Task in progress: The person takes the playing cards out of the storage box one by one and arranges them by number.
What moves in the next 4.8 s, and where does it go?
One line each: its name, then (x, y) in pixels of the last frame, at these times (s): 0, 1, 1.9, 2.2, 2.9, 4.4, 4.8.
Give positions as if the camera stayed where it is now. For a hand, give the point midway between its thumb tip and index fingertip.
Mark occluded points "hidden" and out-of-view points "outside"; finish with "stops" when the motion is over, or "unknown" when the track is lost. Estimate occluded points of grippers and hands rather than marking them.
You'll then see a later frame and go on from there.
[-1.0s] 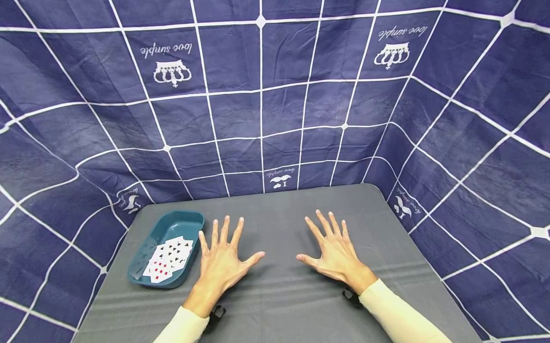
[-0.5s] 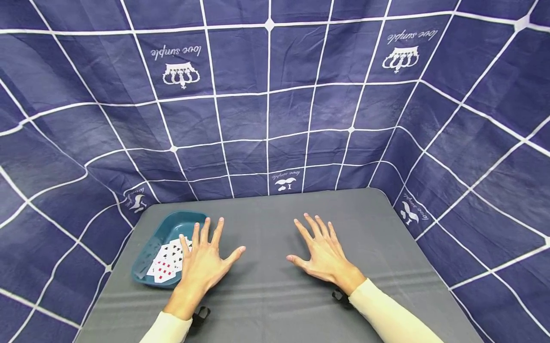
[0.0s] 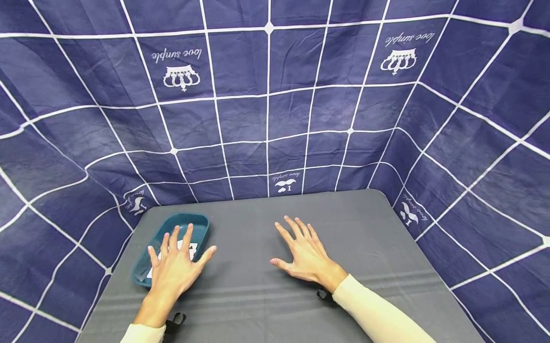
teal plastic storage box: (172, 248) (176, 250) (184, 250) (190, 250) (211, 250) (257, 247) (260, 246)
seven of spades playing card: (181, 253) (181, 252) (189, 253) (192, 253) (212, 252) (256, 250) (259, 248)
eight of diamonds playing card: (165, 271) (165, 270) (177, 270) (180, 271) (203, 271) (249, 269) (254, 266)
left hand: (197, 239) (154, 252) (161, 259) (167, 261) (190, 263) (239, 261) (244, 260)
right hand: (270, 245) (234, 255) (207, 269) (201, 271) (221, 273) (271, 271) (276, 268)

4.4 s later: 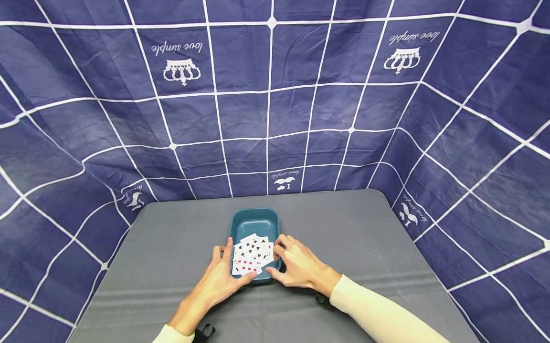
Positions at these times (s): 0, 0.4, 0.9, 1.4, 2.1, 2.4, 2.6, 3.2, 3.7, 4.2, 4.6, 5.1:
seven of spades playing card: (254, 248) (258, 246) (254, 247) (254, 247) (252, 250) (252, 250) (252, 250) (252, 248) (252, 243) (256, 232) (264, 226) (274, 223)
right hand: (269, 270) (274, 267) (264, 249) (248, 245) (247, 252) (248, 253) (248, 254) (249, 253) (247, 240) (247, 224) (259, 221) (271, 224)

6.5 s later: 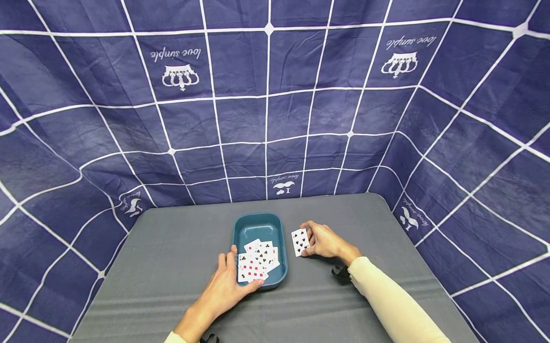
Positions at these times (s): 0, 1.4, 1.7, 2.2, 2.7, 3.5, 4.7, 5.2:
eight of diamonds playing card: (253, 272) (253, 272) (253, 272) (253, 272) (253, 272) (253, 274) (252, 261) (260, 250)
right hand: (299, 244) (299, 249) (293, 238) (268, 239) (250, 264) (248, 280) (247, 265) (252, 256)

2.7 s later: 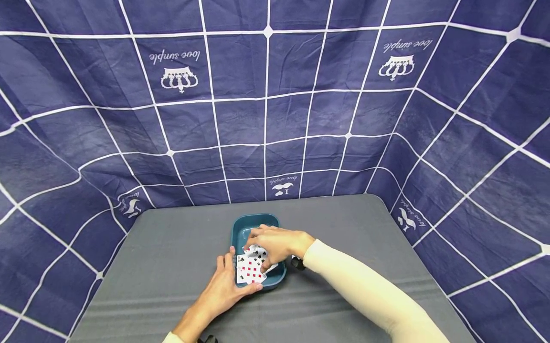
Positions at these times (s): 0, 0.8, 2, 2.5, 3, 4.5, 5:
eight of diamonds playing card: (252, 272) (252, 274) (251, 261) (258, 250) (266, 245) (295, 254) (302, 268)
right hand: (248, 265) (247, 280) (246, 266) (250, 257) (263, 252) (292, 261) (300, 274)

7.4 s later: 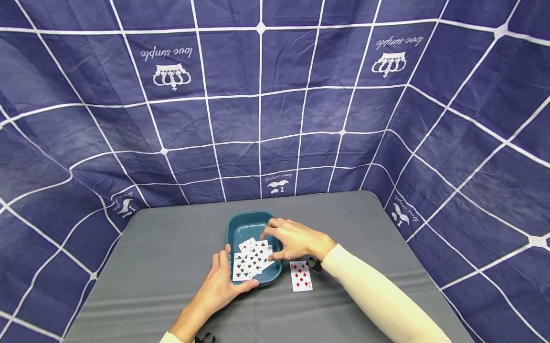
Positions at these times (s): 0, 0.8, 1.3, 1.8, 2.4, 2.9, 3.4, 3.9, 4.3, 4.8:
nine of spades playing card: (252, 262) (252, 262) (251, 265) (250, 263) (248, 255) (251, 244) (258, 238) (269, 236) (282, 237) (298, 241)
right hand: (261, 252) (244, 265) (250, 271) (250, 270) (244, 260) (241, 250) (242, 245) (259, 242) (275, 243) (292, 246)

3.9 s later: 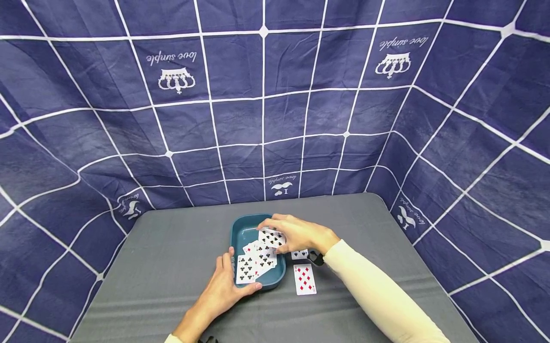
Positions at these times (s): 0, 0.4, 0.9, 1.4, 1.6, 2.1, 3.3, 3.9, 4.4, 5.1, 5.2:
nine of spades playing card: (272, 238) (285, 239) (301, 243) (314, 246) (317, 249) (325, 255) (331, 272) (331, 274) stops
right hand: (262, 244) (278, 245) (296, 248) (307, 252) (311, 254) (317, 262) (323, 279) (322, 281) (322, 279) (308, 265) (305, 263)

